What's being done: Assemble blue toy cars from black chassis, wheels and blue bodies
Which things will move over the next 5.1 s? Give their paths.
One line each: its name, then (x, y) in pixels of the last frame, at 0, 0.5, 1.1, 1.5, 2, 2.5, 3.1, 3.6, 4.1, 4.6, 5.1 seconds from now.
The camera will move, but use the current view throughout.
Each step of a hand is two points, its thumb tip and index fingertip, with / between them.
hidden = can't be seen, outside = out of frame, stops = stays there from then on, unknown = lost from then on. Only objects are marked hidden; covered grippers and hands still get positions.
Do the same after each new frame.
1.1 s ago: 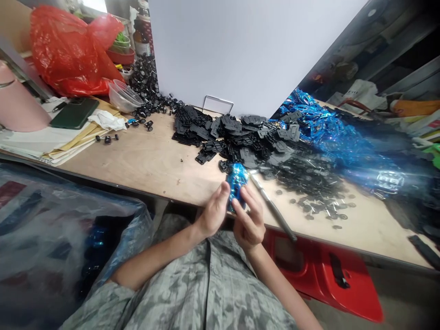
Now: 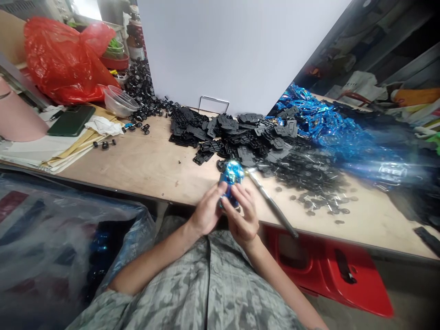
blue toy car: (232, 182) (223, 193) (225, 195) (227, 197) (228, 186) (229, 196) (228, 197) (228, 197) (229, 191) (230, 184) (246, 203)
left hand: (229, 183)/(234, 184) (226, 202)/(231, 188) (229, 198)/(224, 194) (230, 195)/(226, 195) (230, 188)/(225, 181) (227, 203)/(233, 192) (229, 204)/(229, 194) (227, 204)/(228, 195) (231, 198)/(226, 186) (241, 185)/(236, 180) (241, 212)/(244, 195)
right hand: (227, 210)/(222, 202) (230, 197)/(231, 185) (232, 200)/(229, 196) (232, 201)/(229, 195) (236, 207)/(230, 199) (234, 202)/(235, 192) (235, 203)/(234, 190) (234, 202)/(232, 192) (235, 196)/(234, 190) (242, 196)/(241, 191) (262, 211)/(259, 200)

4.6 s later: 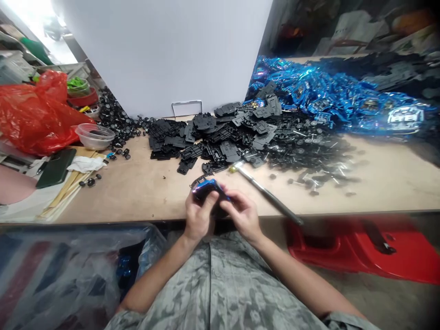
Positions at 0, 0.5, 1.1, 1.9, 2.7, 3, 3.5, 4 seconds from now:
blue toy car: (209, 192) (222, 211) (224, 220) (224, 217) (228, 207) (228, 190) (216, 201) (215, 202)
left hand: (217, 192)/(216, 185) (225, 219)/(222, 202) (225, 226)/(231, 212) (228, 228)/(229, 213) (234, 222)/(234, 204) (216, 206)/(201, 168) (214, 207)/(215, 200) (215, 209)/(215, 203)
right hand: (224, 200)/(225, 195) (234, 220)/(230, 208) (229, 228)/(232, 218) (233, 225)/(232, 218) (237, 218)/(239, 207) (248, 200)/(255, 191) (226, 207)/(221, 199) (226, 209)/(217, 202)

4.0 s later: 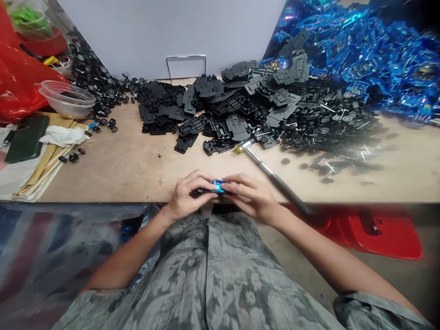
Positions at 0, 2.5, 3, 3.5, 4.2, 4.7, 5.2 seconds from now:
blue toy car: (217, 187) (218, 179) (223, 181) stops
small mallet with yellow tip: (273, 177) (273, 177) (273, 177) (273, 177) (273, 177) (273, 177) (296, 193)
left hand: (217, 195)/(217, 189) (236, 181)/(227, 172) (226, 180)/(222, 175) (227, 180)/(220, 175) (227, 180)/(223, 175) (221, 191)/(227, 190) (219, 191)/(226, 190)
right hand: (229, 196)/(219, 188) (216, 188)/(222, 175) (224, 188)/(226, 175) (226, 184)/(228, 178) (227, 183)/(228, 176) (247, 188)/(247, 172) (301, 216)/(294, 196)

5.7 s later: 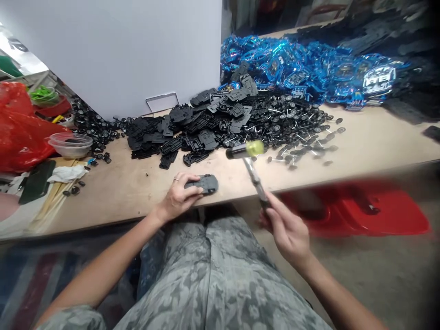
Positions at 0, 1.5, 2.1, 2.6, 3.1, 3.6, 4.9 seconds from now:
small mallet with yellow tip: (258, 185) (241, 188) (254, 170) stops
left hand: (199, 196)/(202, 192) (200, 194)/(201, 191) (206, 195)/(203, 186) (209, 188)/(207, 184) (206, 190)/(202, 177) (208, 193)/(208, 185) (210, 193)/(211, 180)
right hand: (262, 210)/(256, 190) (252, 204)/(243, 186) (266, 184)/(259, 168) (212, 189)/(210, 185) (217, 187)/(212, 172) (214, 189)/(210, 184) (213, 190)/(213, 181)

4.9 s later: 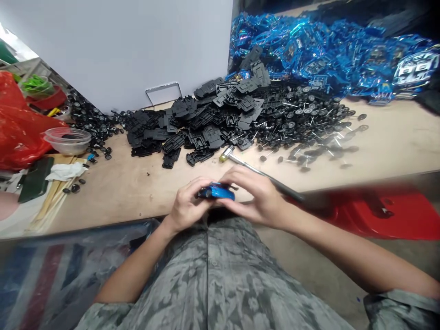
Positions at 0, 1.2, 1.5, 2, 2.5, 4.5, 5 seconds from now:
blue toy car: (215, 192) (203, 189) (203, 189) (202, 188) (227, 189) (229, 196) (233, 178)
small mallet with yellow tip: (263, 174) (262, 182) (252, 196) (249, 205) (254, 172) stops
left hand: (216, 199)/(217, 185) (208, 198)/(206, 183) (207, 197)/(203, 185) (207, 197)/(201, 185) (221, 192)/(225, 181) (227, 196)/(236, 185) unknown
right hand: (220, 200)/(220, 189) (273, 199)/(267, 189) (265, 218)/(257, 199) (268, 226)/(260, 205) (236, 193)/(233, 178) (252, 202)/(243, 188) (224, 179)/(229, 173)

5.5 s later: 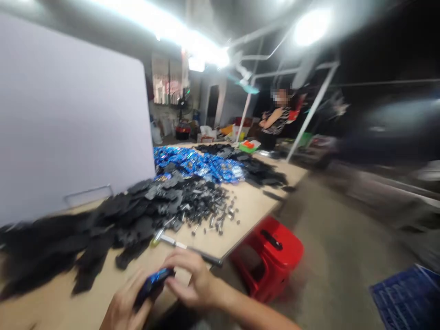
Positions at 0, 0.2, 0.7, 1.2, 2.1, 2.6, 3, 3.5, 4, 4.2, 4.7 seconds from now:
blue toy car: (153, 285) (159, 276) (160, 290) (155, 291) (131, 280) (134, 250) (133, 248) outside outside outside outside
left hand: (154, 288)/(161, 265) (154, 288)/(163, 269) (152, 293)/(163, 274) (158, 296)/(159, 279) (102, 268)/(119, 246) (91, 279)/(126, 244) (90, 290)/(118, 251) unknown
right hand: (165, 280)/(161, 270) (166, 280)/(158, 274) (165, 291)/(154, 286) (163, 283)/(155, 278) (145, 311)/(126, 306) (138, 301)/(118, 298) (141, 309)/(119, 318) outside outside outside outside

